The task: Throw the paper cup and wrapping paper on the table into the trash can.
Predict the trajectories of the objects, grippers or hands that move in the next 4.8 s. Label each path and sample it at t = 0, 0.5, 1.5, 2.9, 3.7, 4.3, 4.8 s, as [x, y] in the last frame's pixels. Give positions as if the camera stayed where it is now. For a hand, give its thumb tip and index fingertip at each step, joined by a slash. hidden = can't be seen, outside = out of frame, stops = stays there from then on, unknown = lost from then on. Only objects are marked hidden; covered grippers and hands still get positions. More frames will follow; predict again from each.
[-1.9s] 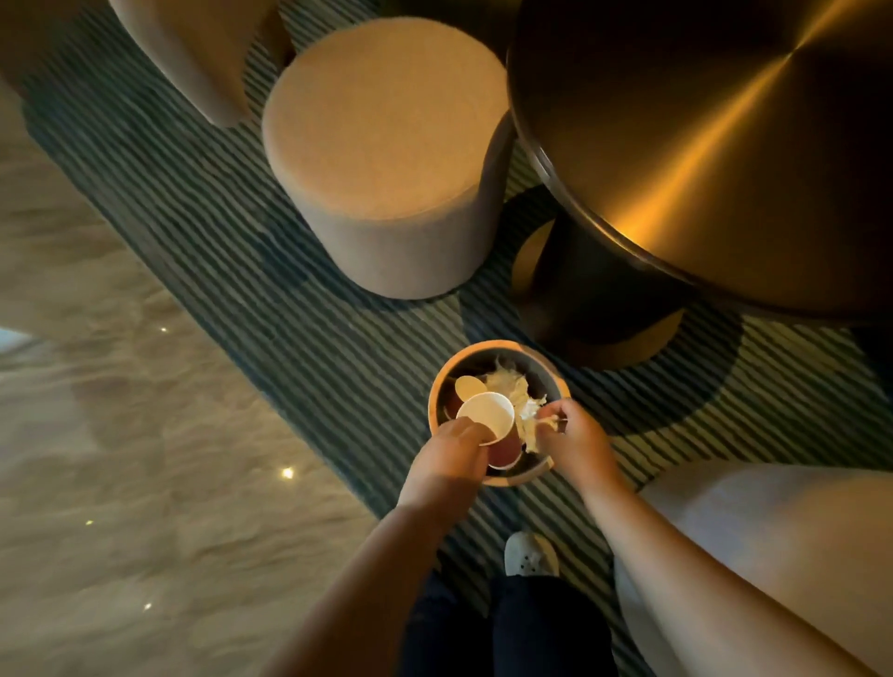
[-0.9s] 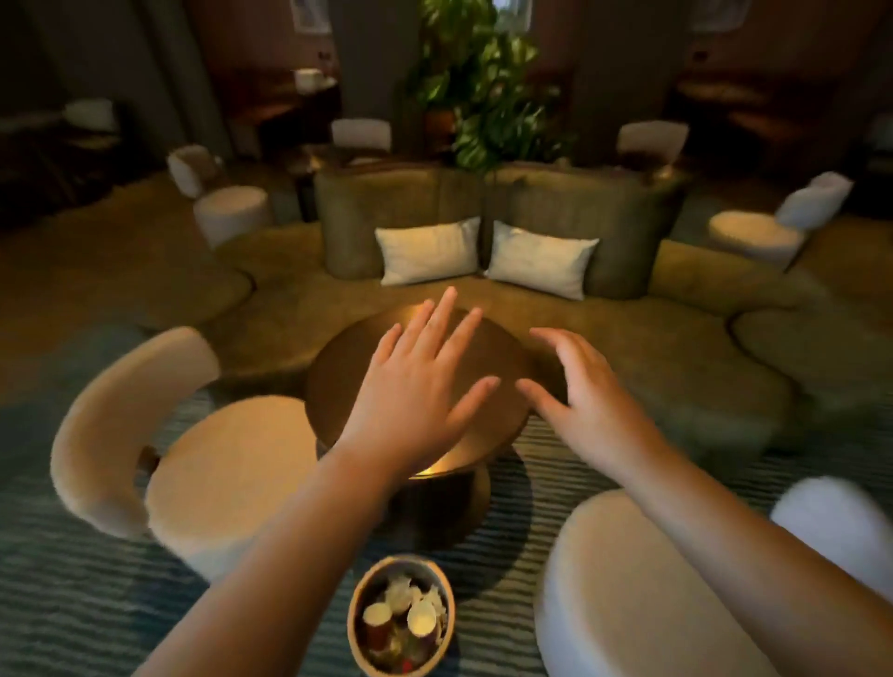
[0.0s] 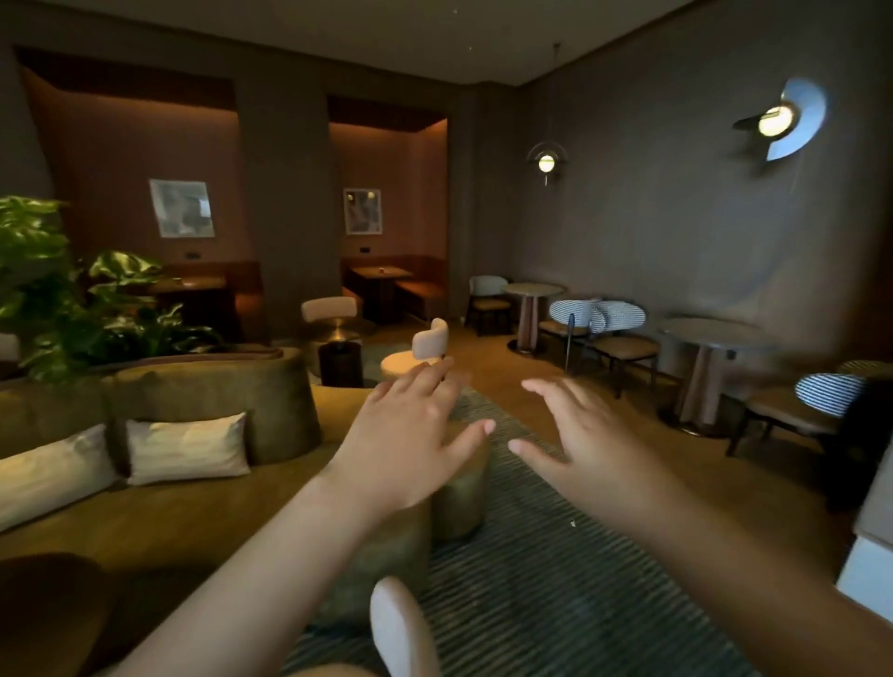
left hand: [496, 415]/[477, 361] [576, 350]/[556, 326] [603, 305]/[590, 299] [518, 274]/[510, 269] [495, 265]/[490, 261] [463, 260]/[459, 257] [453, 258]/[450, 254]
right hand: [505, 438]/[515, 370] [592, 355]/[596, 323] [614, 308]/[615, 299] [522, 277]/[521, 272] [499, 267]/[498, 265] [467, 263]/[465, 260] [457, 261]/[456, 259]

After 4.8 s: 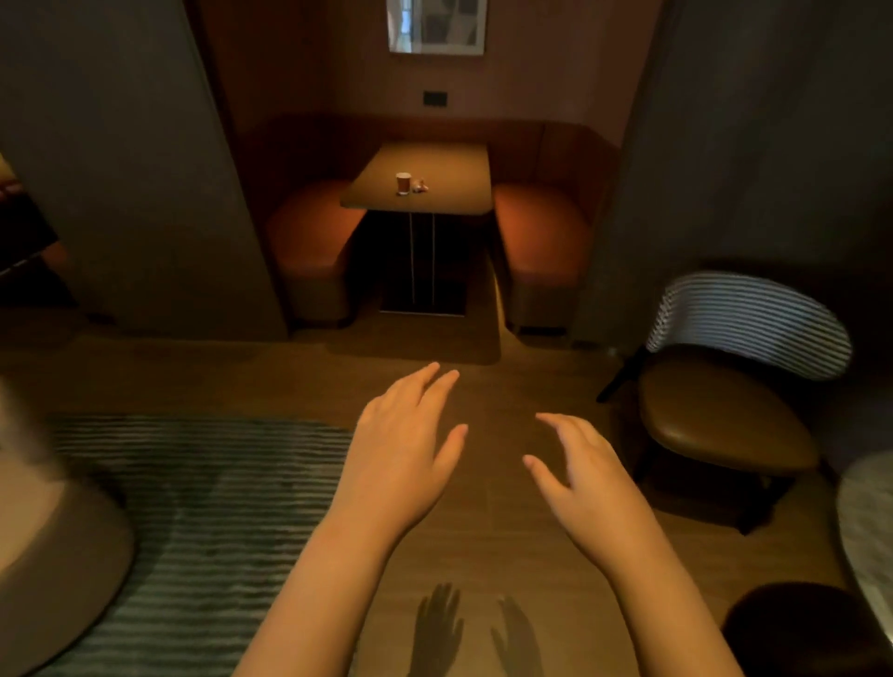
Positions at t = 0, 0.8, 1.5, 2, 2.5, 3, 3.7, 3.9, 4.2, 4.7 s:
red paper cup: [403, 183] [403, 183] [403, 183] [403, 183] [404, 182] [403, 184] [357, 162] [368, 177] [436, 209] [411, 364]
crumpled red-patterned wrapping paper: [420, 186] [420, 186] [420, 186] [420, 186] [416, 187] [419, 189] [373, 156] [376, 170] [410, 202] [377, 330]
left hand: [466, 421]/[454, 359] [404, 180]/[395, 164] [412, 139]/[404, 126] [405, 152]/[400, 145] [406, 175]/[407, 174] [407, 174]/[407, 174] [377, 157]/[370, 151] [389, 171]/[382, 165] [447, 200]/[440, 194] [423, 337]/[412, 335]
right hand: [520, 450]/[532, 400] [441, 193]/[445, 177] [435, 150]/[442, 137] [418, 161]/[422, 151] [418, 184]/[416, 181] [422, 183]/[419, 184] [376, 151]/[374, 150] [376, 168]/[378, 162] [404, 200]/[405, 194] [367, 323]/[369, 321]

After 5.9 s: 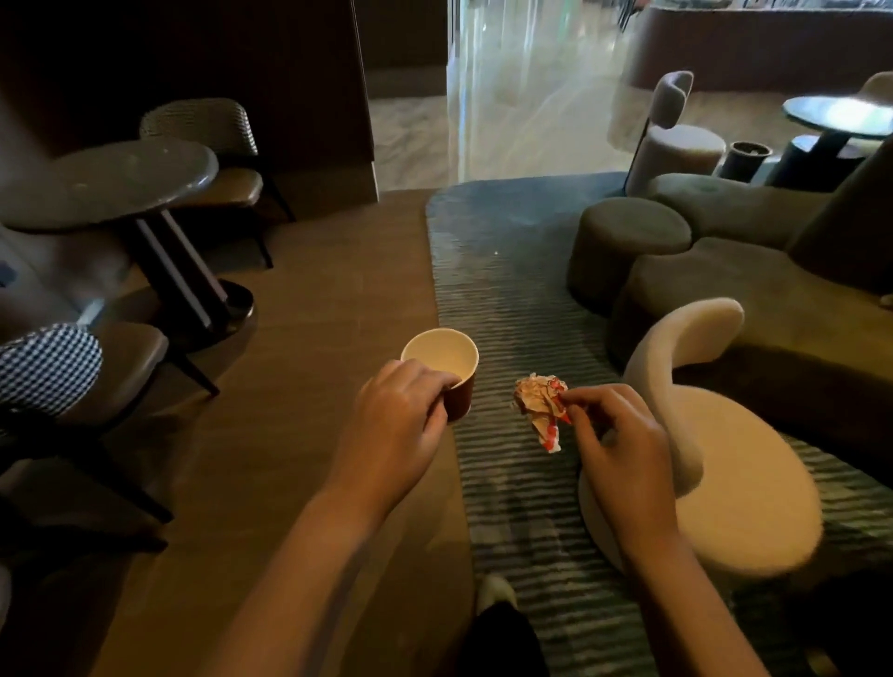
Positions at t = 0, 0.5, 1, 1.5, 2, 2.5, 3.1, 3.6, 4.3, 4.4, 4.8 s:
red paper cup: [444, 368] [452, 191] [471, 102] [499, 62] [504, 44] [551, 31] [583, 17] [634, 6] [695, 3] [708, 3] [756, 9]
crumpled red-patterned wrapping paper: [543, 406] [504, 198] [508, 108] [531, 63] [527, 47] [568, 36] [597, 17] [640, 15] [702, 12] [714, 14] [755, 23]
left hand: [440, 405]/[456, 378] [451, 201]/[460, 185] [468, 104]/[474, 95] [498, 60]/[503, 54] [502, 41]/[506, 36] [548, 28]/[552, 24] [580, 14]/[584, 10] [630, 3]/[633, 1] [691, 2]/outside [703, 3]/[707, 1] [752, 10]/[753, 10]
right hand: [571, 410]/[561, 394] [517, 195]/[514, 190] [518, 104]/[516, 99] [538, 60]/[537, 54] [532, 43]/[532, 39] [572, 32]/[573, 29] [600, 13]/[602, 11] [642, 11]/[644, 10] [706, 9]/[707, 6] [717, 12]/[719, 8] [758, 21]/[760, 18]

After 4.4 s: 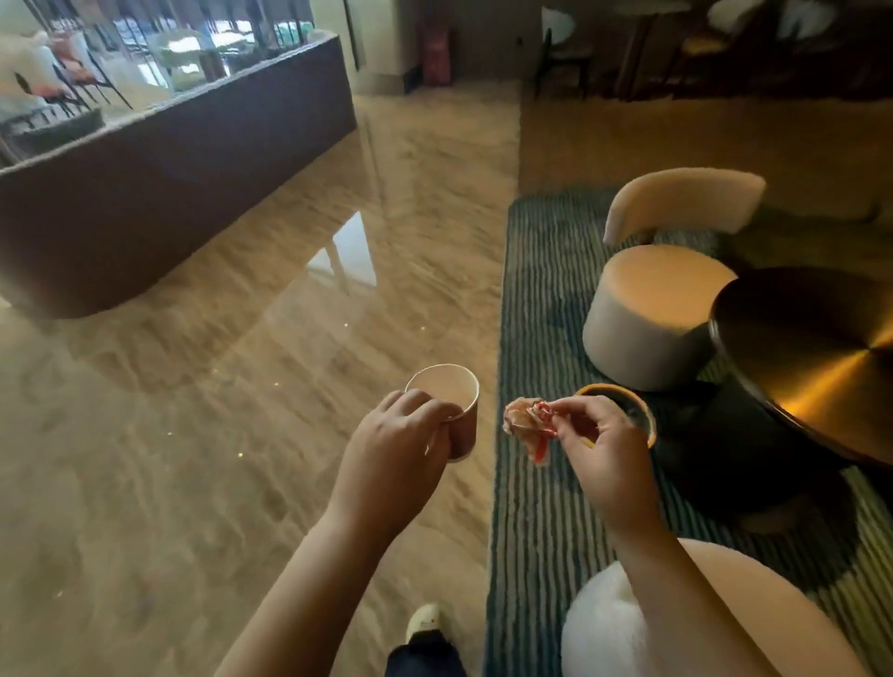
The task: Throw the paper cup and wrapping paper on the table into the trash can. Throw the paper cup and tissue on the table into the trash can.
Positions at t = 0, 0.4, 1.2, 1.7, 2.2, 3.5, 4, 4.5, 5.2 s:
red paper cup: [446, 405] [571, 277] [622, 321] [621, 359] [670, 224] hidden hidden hidden hidden
crumpled red-patterned wrapping paper: [529, 424] [620, 315] [648, 343] hidden hidden hidden hidden hidden hidden
left hand: [437, 434]/[454, 418] [570, 288]/[576, 287] [620, 315]/[626, 322] [617, 356]/[628, 362] [774, 197]/[801, 190] unknown
right hand: [554, 421]/[551, 409] [642, 317]/[640, 307] [658, 345]/[656, 343] [653, 364]/[650, 359] [786, 219]/[811, 216] unknown

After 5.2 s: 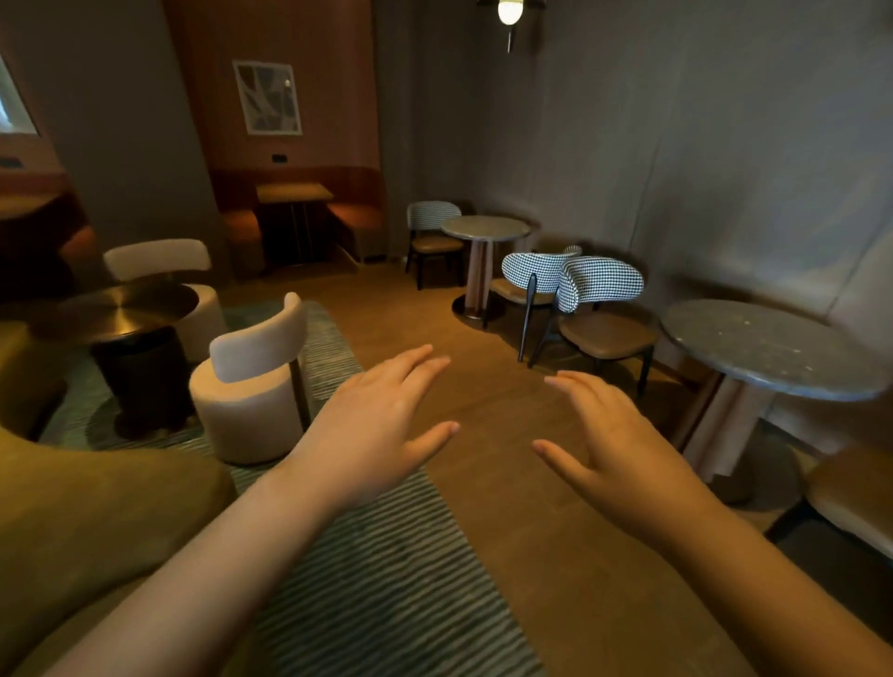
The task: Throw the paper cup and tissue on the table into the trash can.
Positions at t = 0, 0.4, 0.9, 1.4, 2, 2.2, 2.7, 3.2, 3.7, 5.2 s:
left hand: [464, 422]/[454, 343] [467, 294]/[456, 264] [367, 236]/[356, 225] [355, 199]/[343, 188] [314, 181]/[297, 174] [304, 180]/[289, 173] [301, 170]/[291, 167] [277, 165]/[267, 162] [241, 166]/[230, 162] [80, 165]/[65, 161]
right hand: [528, 443]/[538, 366] [486, 287]/[493, 251] [381, 231]/[379, 215] [366, 200]/[367, 184] [318, 183]/[312, 170] [308, 183]/[302, 171] [307, 171]/[306, 161] [283, 167]/[279, 160] [251, 162]/[246, 157] [86, 166]/[78, 162]

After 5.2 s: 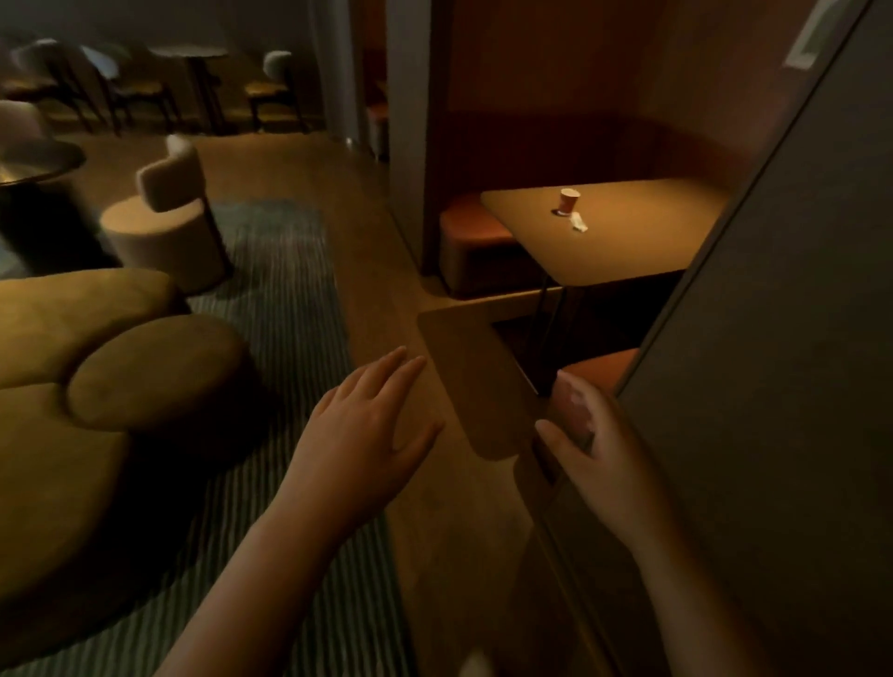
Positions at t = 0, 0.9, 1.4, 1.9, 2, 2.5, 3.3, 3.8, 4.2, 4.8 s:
red paper cup: [568, 201] [568, 201] [568, 201] [565, 198] [565, 204] [564, 215] [537, 136] [439, 97] [378, 112] [322, 161]
twisted white tissue: [578, 222] [578, 222] [578, 222] [574, 219] [573, 224] [572, 228] [569, 129] [477, 89] [413, 98] [328, 128]
left hand: [449, 423]/[428, 343] [497, 177]/[494, 154] [544, 167]/[548, 156] [559, 185]/[566, 179] [560, 189]/[567, 186] [560, 196]/[563, 198] [542, 124]/[544, 121] [453, 89]/[450, 86] [398, 106]/[391, 103] [348, 147]/[338, 148]
right hand: [539, 418]/[557, 361] [516, 188]/[529, 181] [561, 191]/[571, 188] [570, 216]/[579, 215] [569, 221]/[578, 221] [572, 223]/[575, 226] [566, 129]/[567, 129] [477, 86]/[473, 87] [413, 96]/[409, 99] [333, 136]/[332, 124]

